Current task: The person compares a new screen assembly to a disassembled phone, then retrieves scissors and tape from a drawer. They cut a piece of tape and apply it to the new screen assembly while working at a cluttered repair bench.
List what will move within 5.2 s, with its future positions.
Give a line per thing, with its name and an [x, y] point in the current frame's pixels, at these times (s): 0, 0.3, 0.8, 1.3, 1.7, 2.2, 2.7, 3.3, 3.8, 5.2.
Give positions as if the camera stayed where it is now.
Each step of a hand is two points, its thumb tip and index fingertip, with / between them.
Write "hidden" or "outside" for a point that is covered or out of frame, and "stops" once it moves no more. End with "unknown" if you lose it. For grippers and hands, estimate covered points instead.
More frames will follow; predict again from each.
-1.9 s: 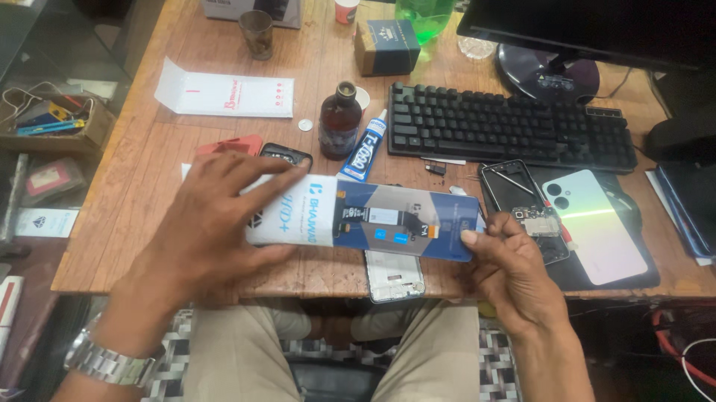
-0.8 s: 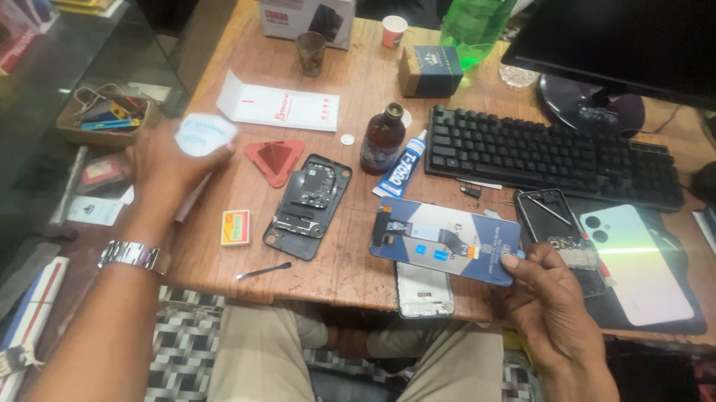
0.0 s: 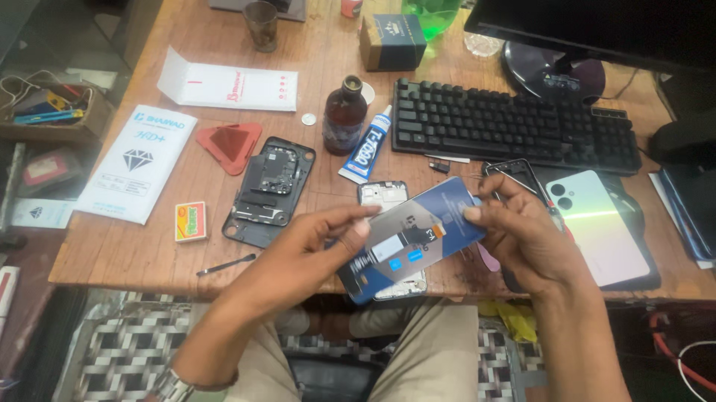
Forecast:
new phone screen assembly with flex cable: [411, 240] [420, 237] [394, 209] [390, 206] [392, 206] [393, 207] [395, 209] [395, 212] stops
left hand: [365, 233]/[380, 214] [390, 253]/[400, 231] [372, 236]/[368, 211] [394, 263]/[367, 201] [395, 261]/[382, 213] [395, 262]/[382, 210] [394, 263]/[388, 212] [395, 263]/[388, 217] stops
right hand: [473, 214]/[484, 192] [476, 196]/[477, 183] [404, 289]/[407, 255] [405, 277]/[407, 256] [406, 277]/[411, 259] [403, 287]/[406, 262] [408, 291]/[409, 267] [414, 293]/[413, 267] [411, 297]/[412, 265] [412, 300]/[412, 264]

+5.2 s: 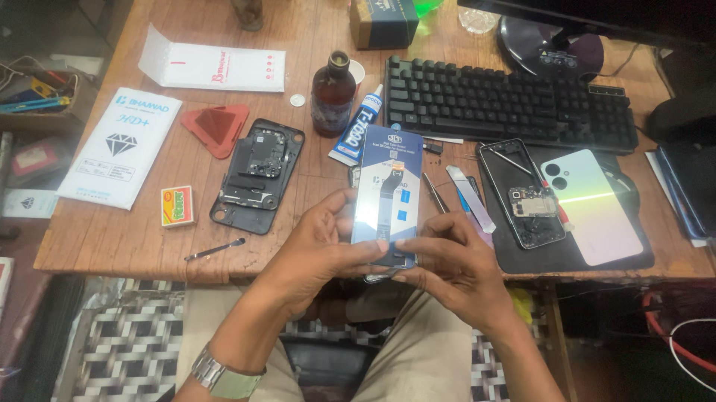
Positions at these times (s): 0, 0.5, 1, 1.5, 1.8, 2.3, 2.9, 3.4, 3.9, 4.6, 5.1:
new phone screen assembly with flex cable: [387, 197] [388, 197] [386, 194] [394, 211] [391, 213] [412, 197] [454, 214] [503, 232] [520, 243] [590, 245] [591, 264]
silver phone mid-frame with black rim: [381, 224] [381, 224] [381, 224] [381, 224] [381, 224] [381, 224] [381, 224] [386, 222] [386, 217] [376, 196] [344, 196]
left hand: [384, 246]/[381, 201] [384, 246]/[382, 200] [382, 233]/[378, 201] [381, 240]/[389, 212] [378, 279]/[378, 222] [391, 260]/[395, 201] [421, 269]/[401, 186] [381, 213]/[353, 183] [421, 226]/[347, 170] [396, 198]/[337, 147] [323, 207]/[344, 152]
right hand: [402, 281]/[402, 245] [403, 281]/[400, 254] [404, 281]/[423, 217] [428, 245]/[421, 227] [425, 248]/[418, 231] [465, 219]/[431, 209] [505, 239]/[450, 213] [478, 278]/[501, 208] [495, 289]/[534, 224] [539, 289]/[577, 222] [520, 315]/[579, 231]

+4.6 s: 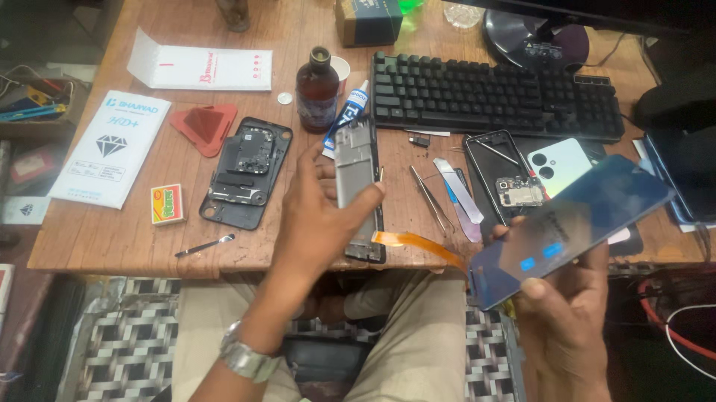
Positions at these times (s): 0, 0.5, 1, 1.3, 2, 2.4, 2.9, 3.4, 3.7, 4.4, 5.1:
new phone screen assembly with flex cable: [568, 231] [566, 249] [579, 242] [571, 243] [525, 251] [490, 248] [470, 237] [460, 231] [454, 231] [461, 229] [450, 232]
silver phone mid-frame with black rim: [360, 190] [325, 188] [315, 192] [318, 194] [328, 197] [345, 207] [372, 219] [358, 219] [356, 222] stops
left hand: [380, 191]/[321, 143] [302, 200]/[325, 146] [293, 213]/[312, 148] [297, 214]/[314, 146] [316, 230]/[309, 141] [333, 245]/[321, 141] [357, 264]/[347, 148] [355, 261]/[327, 137] [353, 266]/[320, 141] [348, 262]/[323, 144] [345, 257]/[320, 143]
right hand: [518, 276]/[557, 210] [498, 301]/[556, 218] [505, 290]/[573, 218] [498, 293]/[569, 216] [473, 308]/[542, 234] [443, 308]/[500, 230] [428, 292]/[481, 220] [419, 285]/[469, 219] [412, 284]/[464, 218] [421, 277]/[465, 216] [412, 281]/[459, 219]

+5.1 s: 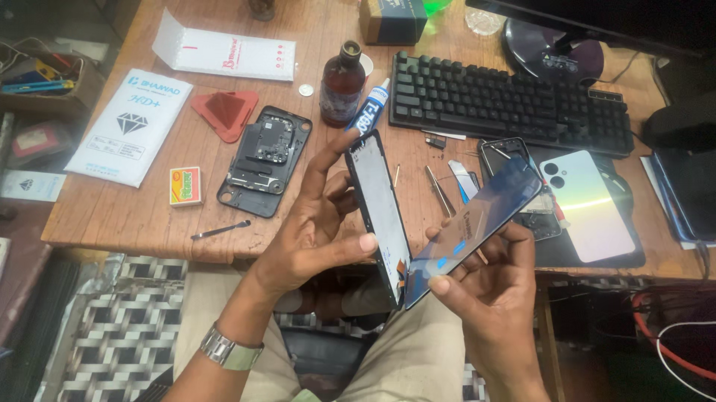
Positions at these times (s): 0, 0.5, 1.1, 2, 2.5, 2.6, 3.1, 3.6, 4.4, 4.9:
new phone screen assembly with flex cable: [473, 231] [458, 232] [420, 227] [408, 232] [397, 227] [395, 229] [376, 219] [393, 214] [381, 206] [380, 205]
silver phone mid-frame with black rim: [378, 217] [384, 219] [403, 233] [398, 232] [397, 230] [395, 231] [378, 222] [397, 211] [381, 206] [380, 205]
left hand: [372, 249]/[352, 135] [381, 255]/[365, 139] [396, 274]/[388, 161] [390, 276]/[396, 181] [381, 252]/[391, 183] [385, 238]/[394, 179] [366, 219]/[374, 172] [385, 218]/[373, 180] [361, 217]/[357, 170] [364, 210]/[359, 166]
right hand: [433, 277]/[482, 219] [422, 281]/[472, 223] [401, 296]/[425, 230] [393, 298]/[413, 221] [398, 274]/[418, 217] [400, 271]/[417, 217] [410, 264]/[417, 250] [420, 258]/[428, 243] [451, 247]/[450, 227] [411, 242]/[406, 230]

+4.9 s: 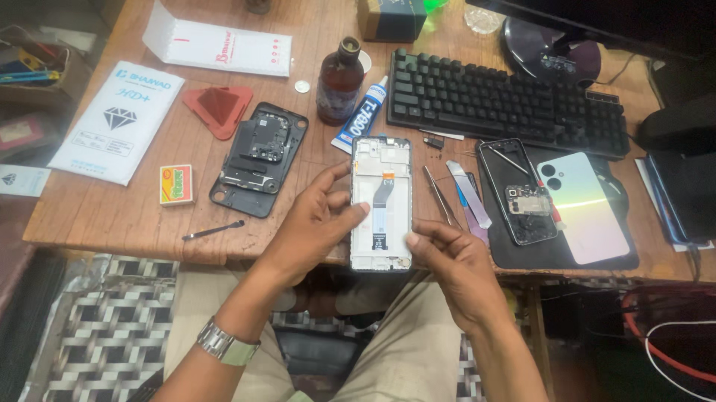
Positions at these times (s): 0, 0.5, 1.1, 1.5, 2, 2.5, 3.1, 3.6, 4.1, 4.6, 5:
new phone screen assembly with flex cable: [381, 204] [383, 204] [389, 206] [387, 206] [387, 207] [387, 209] [389, 203] [390, 209] [393, 222] [404, 224] [413, 224]
silver phone mid-frame with black rim: [381, 204] [383, 204] [389, 206] [387, 206] [387, 207] [387, 209] [389, 203] [390, 209] [386, 222] stops
left hand: [366, 210]/[360, 164] [369, 221]/[357, 166] [374, 228]/[365, 166] [371, 230]/[362, 165] [370, 229]/[361, 168] [370, 232]/[362, 168] [373, 217]/[363, 162] [424, 249]/[388, 172] [410, 257]/[393, 185] [411, 262]/[400, 191] [404, 261]/[393, 189]
right hand: [412, 242]/[406, 230] [416, 239]/[411, 223] [400, 205]/[413, 181] [400, 198]/[409, 180] [398, 198]/[408, 181] [400, 195]/[408, 184] [421, 204]/[412, 189] [423, 211]/[418, 195] [417, 222]/[396, 207] [423, 224]/[388, 213] [425, 226]/[410, 197]

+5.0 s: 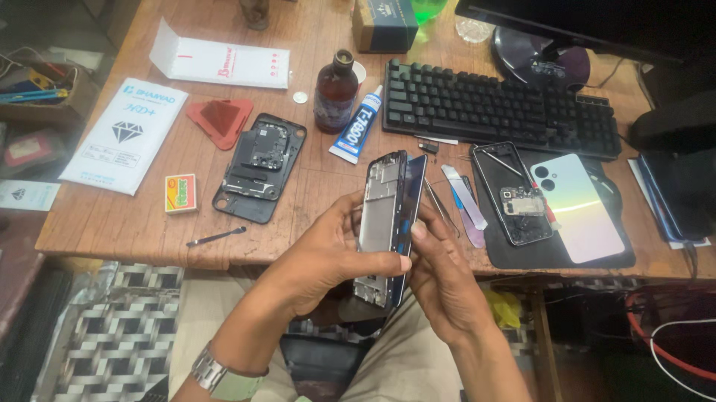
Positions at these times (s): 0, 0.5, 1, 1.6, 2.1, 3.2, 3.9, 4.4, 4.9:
new phone screen assembly with flex cable: [408, 229] [429, 216] [475, 206] [437, 205] [400, 194] [311, 188] [338, 269] [379, 287] [395, 276]
silver phone mid-frame with black rim: [380, 229] [370, 210] [333, 193] [321, 199] stops
left hand: [399, 263]/[389, 195] [385, 248]/[377, 181] [361, 217]/[317, 157] [354, 221]/[299, 167] [347, 222]/[319, 181] [347, 219]/[330, 198] [341, 365]/[327, 278] [379, 225]/[388, 210] [390, 214]/[395, 213]
right hand: [420, 230]/[405, 203] [440, 222]/[436, 195] [488, 208]/[478, 191] [477, 203]/[432, 189] [432, 194]/[406, 177] [397, 244]/[392, 213] [418, 226]/[412, 225] [407, 220]/[411, 198] [409, 217]/[416, 195]

